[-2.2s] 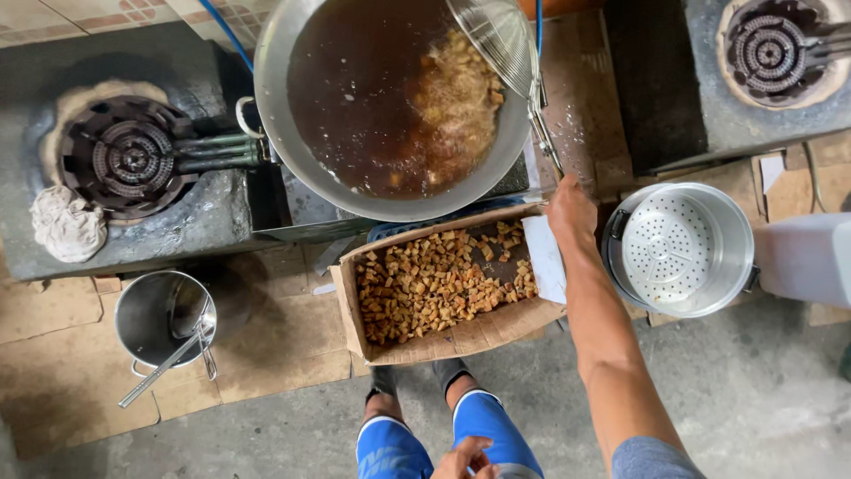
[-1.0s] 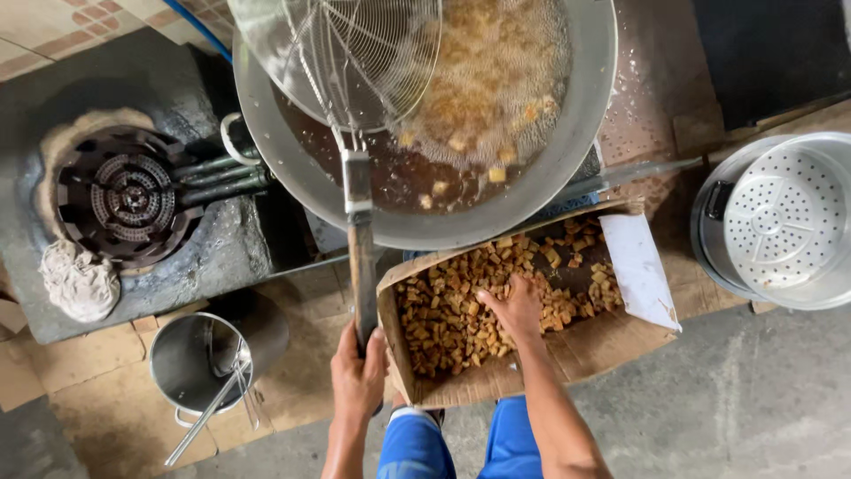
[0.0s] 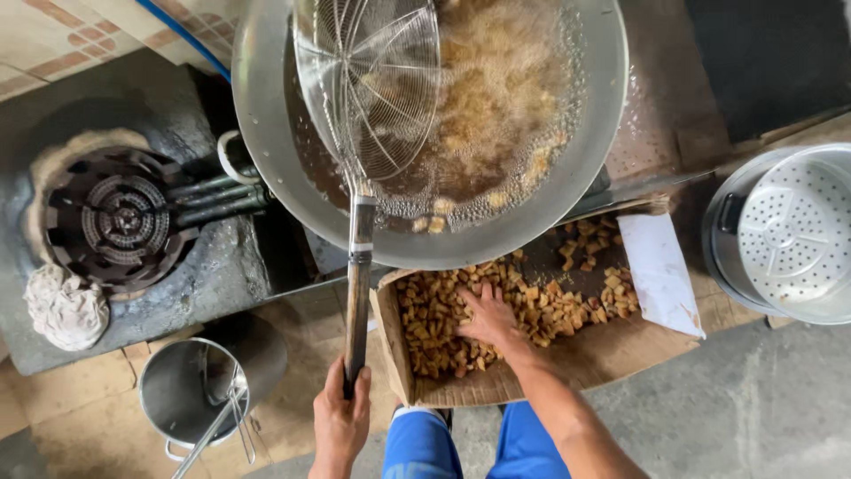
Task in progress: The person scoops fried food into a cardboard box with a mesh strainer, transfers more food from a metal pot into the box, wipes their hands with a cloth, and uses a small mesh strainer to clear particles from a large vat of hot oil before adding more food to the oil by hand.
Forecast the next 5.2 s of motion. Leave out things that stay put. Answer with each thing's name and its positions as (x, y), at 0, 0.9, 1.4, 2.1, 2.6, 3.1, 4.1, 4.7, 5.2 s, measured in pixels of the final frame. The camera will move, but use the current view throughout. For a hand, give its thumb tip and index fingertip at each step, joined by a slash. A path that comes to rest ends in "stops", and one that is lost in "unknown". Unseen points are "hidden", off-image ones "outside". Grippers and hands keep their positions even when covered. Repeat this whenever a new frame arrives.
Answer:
large wire mesh strainer with wooden handle: (362, 160) (365, 179) (357, 165) (358, 156) (358, 167) (352, 178) (353, 197) (343, 185) (352, 182)
handful of golden food cubes: hidden (480, 288) (414, 86) (412, 67) (410, 79) (401, 86) (394, 106) hidden hidden
handful of golden food cubes: hidden hidden hidden hidden hidden hidden (453, 293) (391, 104) hidden
left hand: (363, 366)/(353, 349) (357, 378)/(343, 360) (365, 363)/(352, 348) (369, 355)/(354, 341) (366, 361)/(352, 346) (361, 374)/(347, 357) (336, 400)/(320, 379) (324, 390)/(307, 365) (321, 385)/(302, 357)
right hand: (459, 337)/(460, 288) (491, 272)/(479, 246) (562, 253)/(568, 241) (493, 288)/(492, 284) (551, 274)/(565, 271) (479, 292)/(487, 273) (479, 266)/(457, 263) (500, 303)/(501, 287) (430, 298)/(449, 250)

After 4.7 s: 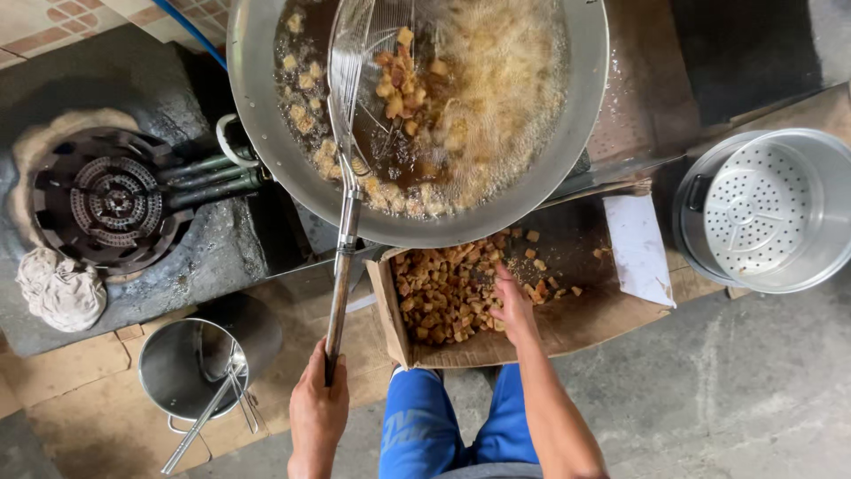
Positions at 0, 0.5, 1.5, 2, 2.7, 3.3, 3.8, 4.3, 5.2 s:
large wire mesh strainer with wooden handle: (354, 162) (362, 160) (359, 166) (362, 173) (351, 178) (338, 179) (348, 173) (353, 187) (345, 176)
handful of golden food cubes: hidden hidden hidden (449, 248) (396, 101) (386, 88) (398, 94) (408, 102) hidden
handful of golden food cubes: hidden hidden hidden hidden hidden hidden (461, 313) (458, 318) (394, 100)
left hand: (339, 359)/(322, 336) (336, 354)/(317, 328) (339, 368)/(322, 342) (337, 376)/(323, 349) (336, 373)/(320, 345) (334, 378)/(316, 354) (336, 380)/(318, 357) (341, 395)/(322, 370) (337, 378)/(319, 356)
right hand: (502, 279)/(502, 265) (433, 277)/(451, 230) (442, 315)/(445, 282) (452, 219)/(440, 219) (468, 297)/(493, 275) (435, 318)/(448, 279) (442, 301)/(451, 276) (456, 294)/(439, 293) (434, 301)/(436, 281)

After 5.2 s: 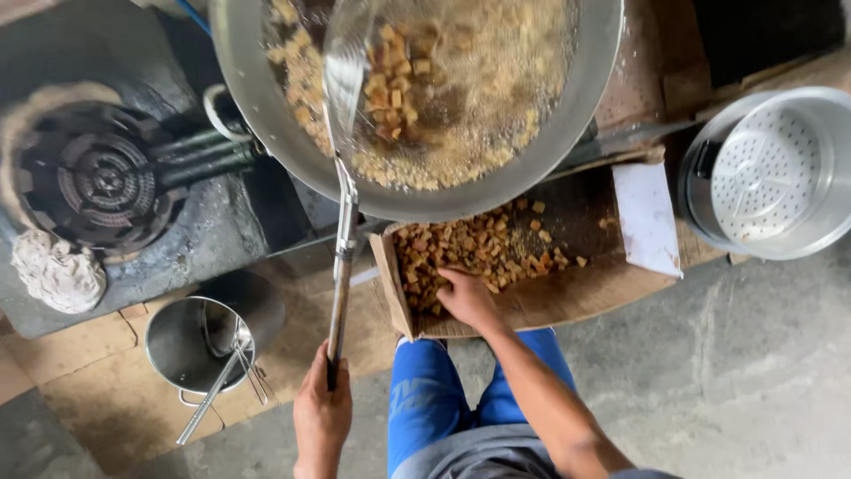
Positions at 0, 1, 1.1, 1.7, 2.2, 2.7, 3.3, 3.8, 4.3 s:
large wire mesh strainer with wooden handle: (344, 162) (359, 152) (358, 149) (329, 147) (335, 158) (352, 163) (322, 145) (329, 149) (354, 158)
handful of golden food cubes: hidden hidden hidden hidden (466, 294) (389, 127) hidden hidden hidden
handful of golden food cubes: hidden hidden hidden hidden hidden hidden hidden (454, 298) (433, 195)
left hand: (342, 363)/(323, 342) (327, 364)/(307, 334) (331, 361)/(312, 334) (335, 366)/(314, 339) (342, 364)/(325, 343) (350, 366)/(333, 346) (340, 354)/(323, 334) stops
right hand: (436, 286)/(438, 266) (438, 273)/(449, 236) (435, 277)/(454, 262) (442, 297)/(448, 260) (460, 287)/(454, 270) (423, 118)/(411, 130) (454, 303)/(438, 261) (446, 295)/(452, 273) (444, 145)/(431, 164)

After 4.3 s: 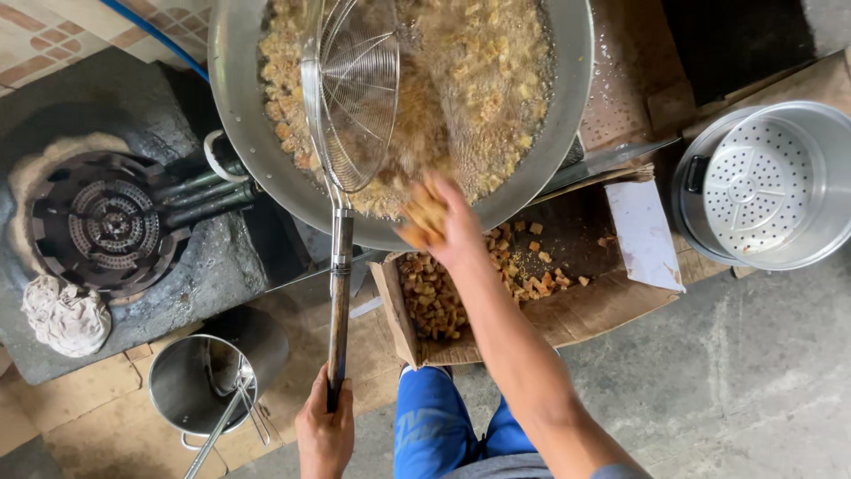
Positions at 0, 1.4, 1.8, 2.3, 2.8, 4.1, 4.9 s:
large wire mesh strainer with wooden handle: (346, 184) (322, 180) (339, 181) (315, 172) (324, 174) (333, 192) (347, 193)
handful of golden food cubes: hidden (450, 316) (459, 287) hidden hidden hidden hidden
handful of golden food cubes: hidden hidden hidden hidden hidden (446, 311) (376, 127)
left hand: (346, 385)/(327, 364) (343, 382)/(324, 361) (342, 385)/(322, 362) (330, 375)/(311, 354) (336, 374)/(317, 353) (339, 394)/(316, 372) (338, 401)/(319, 375)
right hand: (433, 168)/(422, 186) (441, 313)/(452, 284) (453, 282)/(453, 269) (448, 290)/(457, 266) (415, 316)/(414, 279) (432, 284)/(421, 295) (432, 143)/(424, 141)

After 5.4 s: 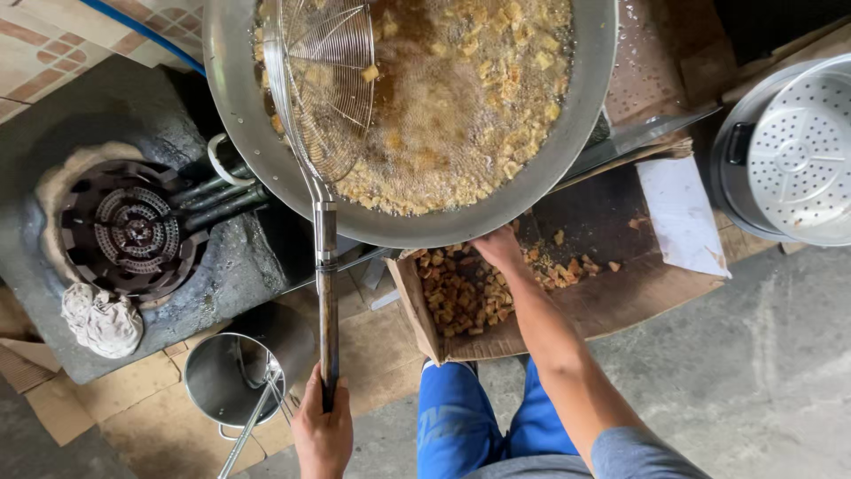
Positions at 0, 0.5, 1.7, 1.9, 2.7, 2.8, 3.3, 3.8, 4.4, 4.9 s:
large wire mesh strainer with wooden handle: (323, 176) (323, 182) (330, 187) (333, 184) (331, 176) (325, 177) (337, 179) (331, 188) (324, 189) (335, 189)
handful of golden food cubes: hidden hidden (470, 294) (469, 289) (387, 87) hidden hidden hidden hidden hidden
right hand: (464, 232)/(478, 208) (436, 293)/(439, 270) (454, 266)/(446, 282) (468, 265)/(447, 274) (555, 249)/(546, 244) (578, 249)/(601, 237) (495, 266)/(516, 253) (452, 278)/(461, 253) (450, 255)/(440, 245) (461, 256)/(439, 254)

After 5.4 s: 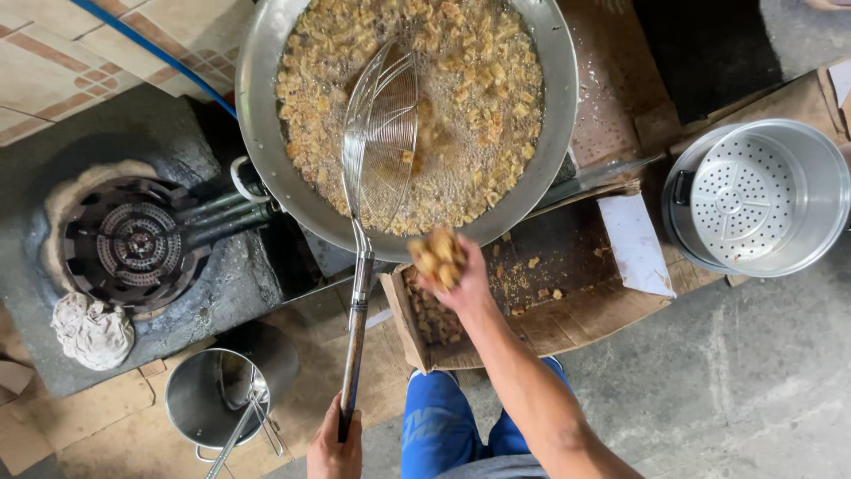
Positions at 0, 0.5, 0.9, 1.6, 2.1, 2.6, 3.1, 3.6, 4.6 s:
large wire mesh strainer with wooden handle: (366, 224) (346, 212) (340, 216) (346, 214) (342, 214) (344, 221) (380, 229) (384, 226) (354, 215)
handful of golden food cubes: (437, 259) (402, 138) hidden hidden hidden hidden hidden hidden hidden
handful of golden food cubes: hidden hidden hidden hidden (465, 329) (466, 331) (476, 308) (413, 154) hidden
left hand: (356, 414)/(338, 390) (348, 402)/(331, 378) (354, 396)/(335, 377) (351, 406)/(331, 386) (349, 416)/(327, 399) (351, 417)/(329, 401) (373, 414)/(356, 390) (375, 413)/(356, 390) (359, 402)/(339, 380)
right hand: (459, 231)/(434, 231) (487, 291)/(485, 272) (433, 289)/(433, 274) (434, 323)/(441, 296) (440, 313)/(444, 317) (450, 301)/(441, 317) (490, 277)/(463, 279) (457, 164)/(436, 166) (492, 295)/(492, 282)

